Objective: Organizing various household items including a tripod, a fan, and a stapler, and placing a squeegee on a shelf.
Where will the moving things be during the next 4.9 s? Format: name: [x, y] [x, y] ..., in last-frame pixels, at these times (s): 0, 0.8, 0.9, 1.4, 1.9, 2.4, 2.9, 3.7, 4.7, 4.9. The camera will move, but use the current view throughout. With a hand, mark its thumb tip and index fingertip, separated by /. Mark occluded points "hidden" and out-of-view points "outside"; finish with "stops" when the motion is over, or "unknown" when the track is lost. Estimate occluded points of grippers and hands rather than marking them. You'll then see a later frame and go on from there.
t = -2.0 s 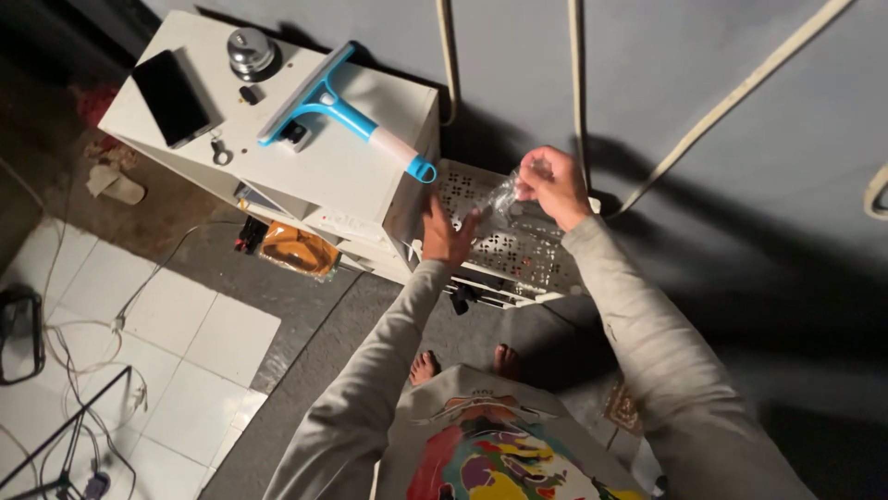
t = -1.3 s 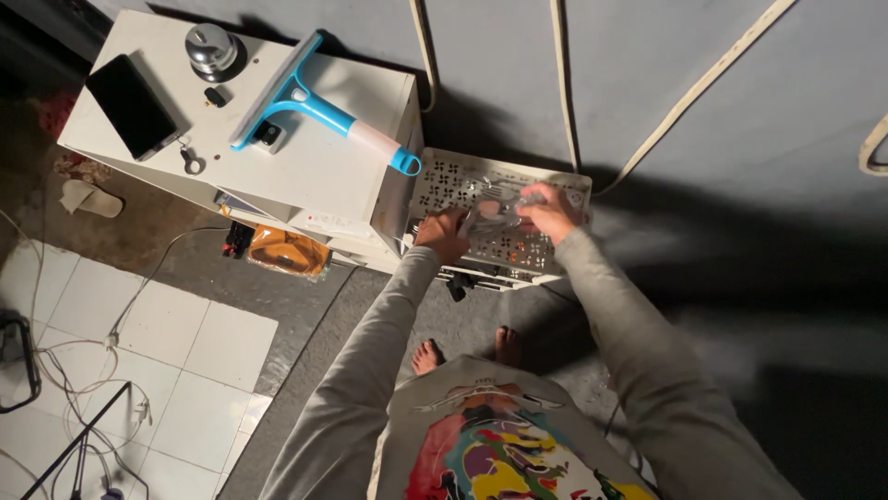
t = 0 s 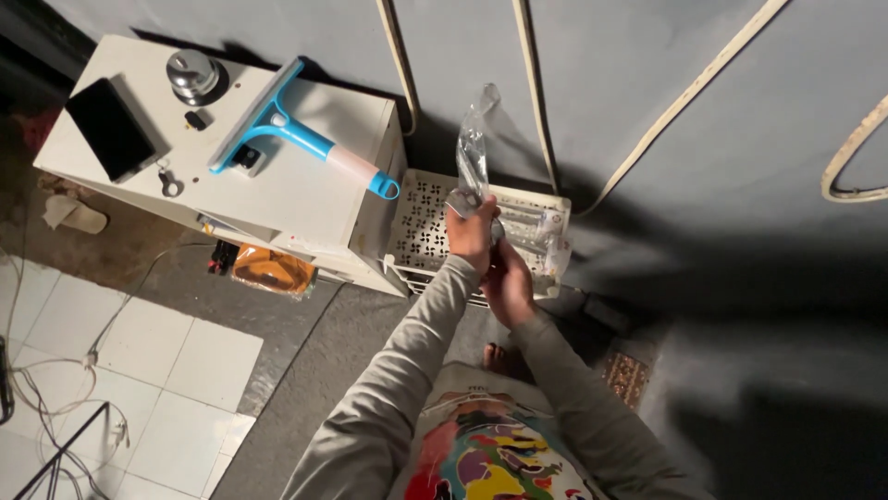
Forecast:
spoon in clear plastic wrapper: [475, 164] [454, 180] [454, 171] [467, 168] [481, 161] [461, 168] [458, 161] [484, 222] [497, 251] [503, 261]
left hand: [490, 199]/[484, 198] [477, 216]/[454, 174] [464, 192]/[484, 185] [483, 180]/[509, 173] [498, 192]/[528, 181] [452, 149]/[464, 145] [467, 164]/[484, 166] [459, 222]/[441, 212] [451, 242]/[443, 234] [444, 241]/[445, 237]
right hand: [507, 244]/[485, 242] [507, 258]/[504, 257] [503, 248]/[505, 238] [508, 219]/[505, 201] [524, 242]/[510, 211] [507, 245]/[495, 227] [499, 227]/[501, 195] [516, 248]/[512, 230] [527, 267]/[520, 236] [541, 270]/[536, 235]

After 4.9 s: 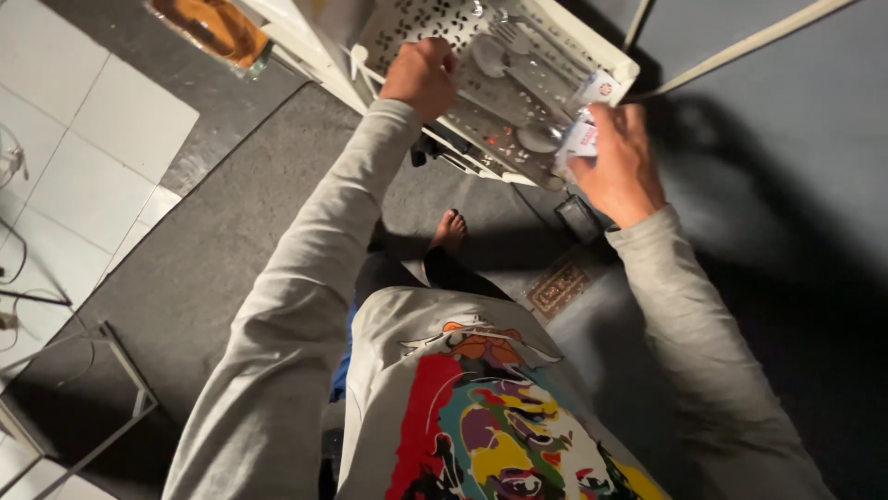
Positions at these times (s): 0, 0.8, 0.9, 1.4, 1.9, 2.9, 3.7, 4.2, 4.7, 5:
blue and white squeegee: outside outside outside outside outside outside outside outside outside [543, 89]
spoon in clear plastic wrapper: [511, 122] [502, 110] [529, 138] stops
left hand: [447, 71]/[450, 65] [452, 87]/[451, 66] [454, 104]/[452, 68] [359, 190]/[348, 156] [311, 271]/[304, 259] [122, 37]/outside unknown
right hand: [569, 163]/[585, 110] [538, 134]/[563, 109] [534, 131]/[560, 92] [412, 101]/[421, 19] outside outside [49, 191]/[27, 46] [578, 136]/[491, 67] [639, 161]/[669, 34] [620, 163]/[674, 71]

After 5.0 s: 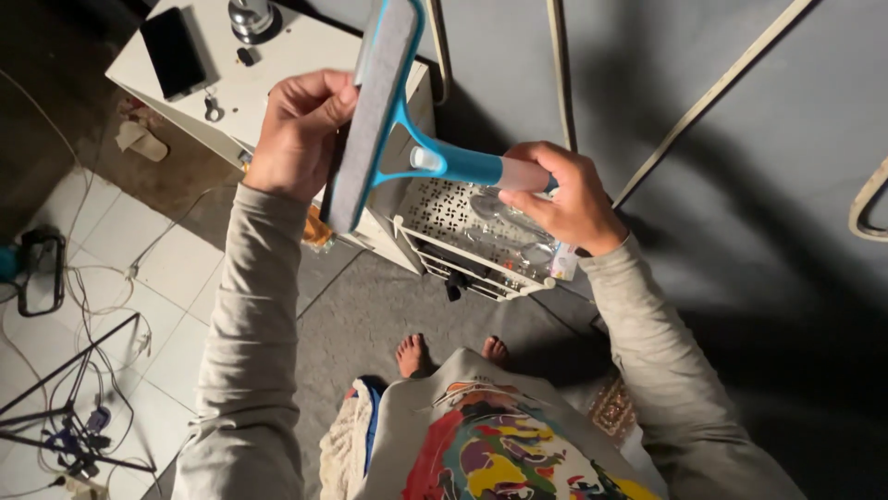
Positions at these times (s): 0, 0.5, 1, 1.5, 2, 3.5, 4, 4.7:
blue and white squeegee: [444, 161] [436, 199] [486, 205] [478, 208] [481, 216] [526, 144] [511, 43] [800, 97]
left hand: [350, 93]/[359, 74] [342, 191]/[359, 206] [403, 229]/[412, 220] [433, 231]/[427, 221] [427, 224]/[424, 207] [462, 150]/[462, 167] [429, 50]/[461, 65] [646, 88]/[686, 117]
right hand: [501, 196]/[510, 156] [501, 210]/[503, 172] [531, 237]/[543, 209] [521, 234]/[531, 212] [514, 255]/[527, 236] [525, 39]/[527, 11] outside outside

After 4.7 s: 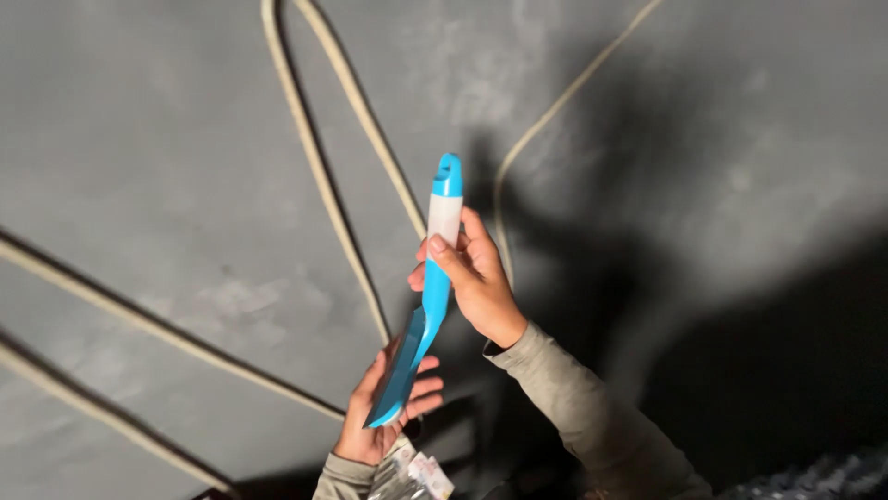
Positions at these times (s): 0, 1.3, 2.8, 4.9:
blue and white squeegee: [433, 303] [307, 373] hidden outside
left hand: [379, 349]/[413, 336] [244, 437]/[218, 437] [274, 412]/[222, 379] outside
right hand: [437, 237]/[434, 214] [411, 348]/[381, 322] outside outside

